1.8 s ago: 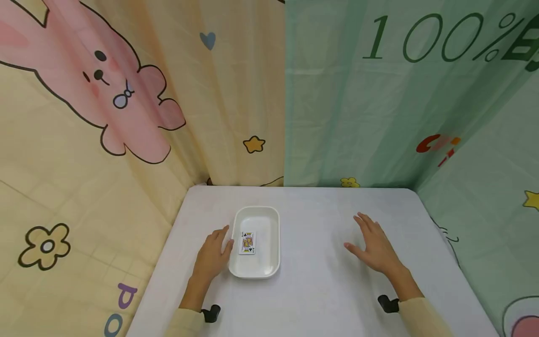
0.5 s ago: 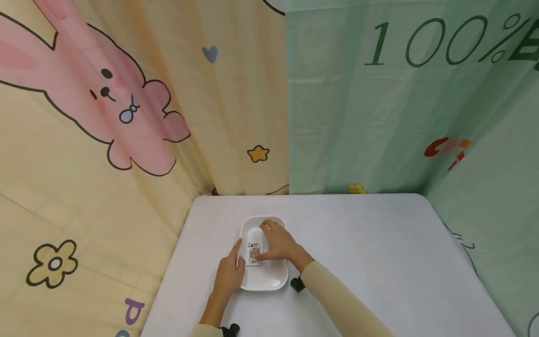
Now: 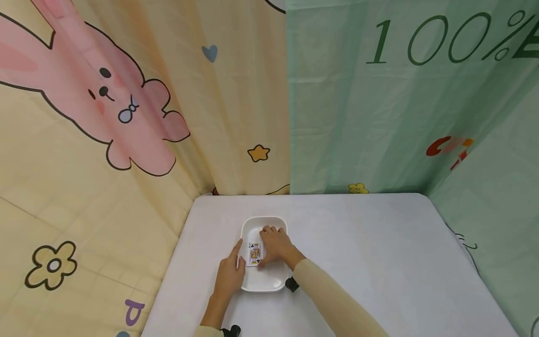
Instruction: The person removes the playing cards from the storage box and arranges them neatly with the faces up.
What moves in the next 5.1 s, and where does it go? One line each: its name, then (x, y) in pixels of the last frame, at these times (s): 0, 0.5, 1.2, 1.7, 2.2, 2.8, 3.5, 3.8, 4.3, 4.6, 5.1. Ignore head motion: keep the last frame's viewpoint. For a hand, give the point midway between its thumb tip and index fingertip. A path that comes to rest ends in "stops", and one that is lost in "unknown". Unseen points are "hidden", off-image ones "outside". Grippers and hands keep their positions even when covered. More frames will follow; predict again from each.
queen of spades card: (255, 255) (255, 253) (262, 243) (294, 227) (307, 240) stops
right hand: (257, 252) (257, 255) (265, 244) (297, 230) (309, 241) (309, 240) (317, 230) (309, 226) (281, 226) (263, 232) (251, 246)

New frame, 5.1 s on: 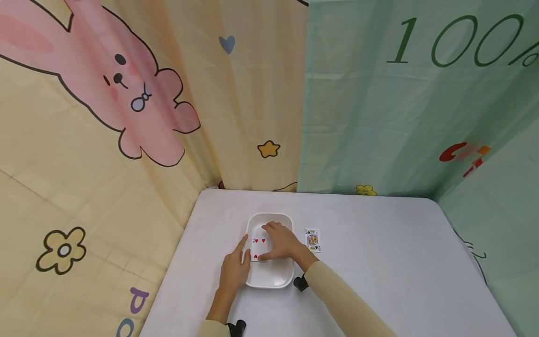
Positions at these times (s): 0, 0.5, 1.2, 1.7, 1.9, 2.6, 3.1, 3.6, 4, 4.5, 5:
four of hearts card: (259, 249) (260, 248) (259, 249) (260, 247) (261, 244) (285, 232) (311, 228) (331, 230) (337, 237) stops
right hand: (258, 243) (257, 249) (257, 252) (257, 249) (260, 246) (284, 235) (309, 230) (330, 232) (335, 239) stops

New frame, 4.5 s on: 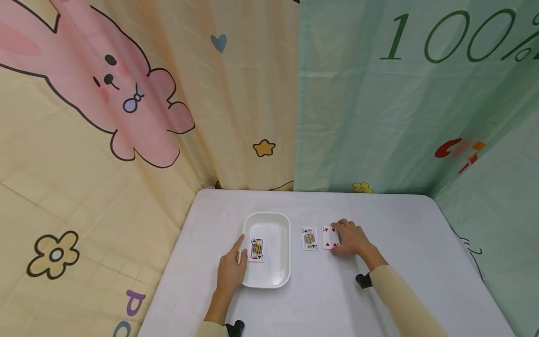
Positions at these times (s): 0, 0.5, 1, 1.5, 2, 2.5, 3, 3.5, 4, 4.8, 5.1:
right hand: (330, 239) (329, 238) (328, 236) (323, 234) (310, 231) (284, 230) (265, 233) (254, 243) (254, 253) stops

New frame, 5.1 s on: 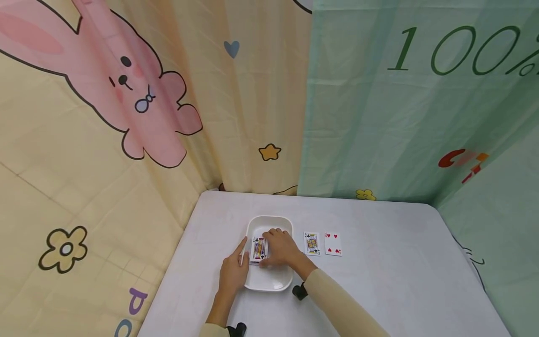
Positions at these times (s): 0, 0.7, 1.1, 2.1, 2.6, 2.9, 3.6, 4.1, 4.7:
king of clubs card: (259, 248) (290, 234) (317, 228) (354, 244) stops
right hand: (259, 251) (290, 236) (317, 232) (354, 246) (354, 245) (354, 246) (338, 231) (298, 226) (272, 236)

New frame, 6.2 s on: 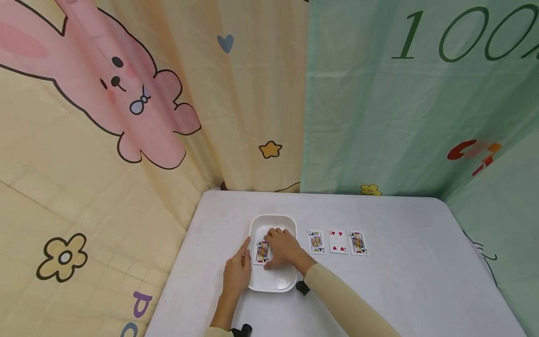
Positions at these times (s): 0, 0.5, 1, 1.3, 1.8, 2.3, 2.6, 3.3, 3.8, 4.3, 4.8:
king of spades card: (263, 252) (263, 251) (266, 248) (272, 247) (305, 236) (354, 236) (373, 238) (379, 242) stops
right hand: (262, 255) (262, 254) (266, 250) (271, 248) (306, 237) (357, 237) (376, 241) (379, 244) (378, 244) (381, 242) (370, 233)

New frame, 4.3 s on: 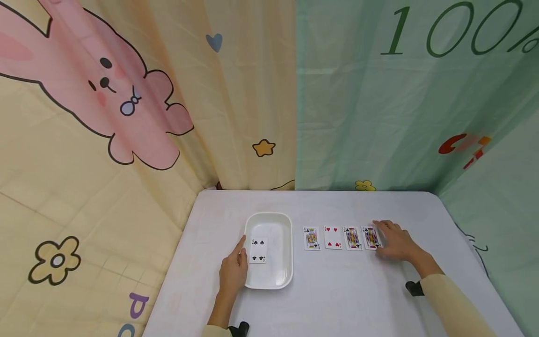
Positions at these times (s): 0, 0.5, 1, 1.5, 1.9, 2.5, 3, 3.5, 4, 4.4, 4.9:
four of clubs card: (258, 251) (258, 251) (258, 251) (258, 251) (258, 251) (258, 251) (257, 251) (258, 251) (257, 246) (271, 238) (307, 239)
right hand: (374, 237) (363, 228) (331, 223) (293, 225) (276, 228) (256, 243) (256, 252) (256, 252) (256, 248) (270, 240) (306, 241)

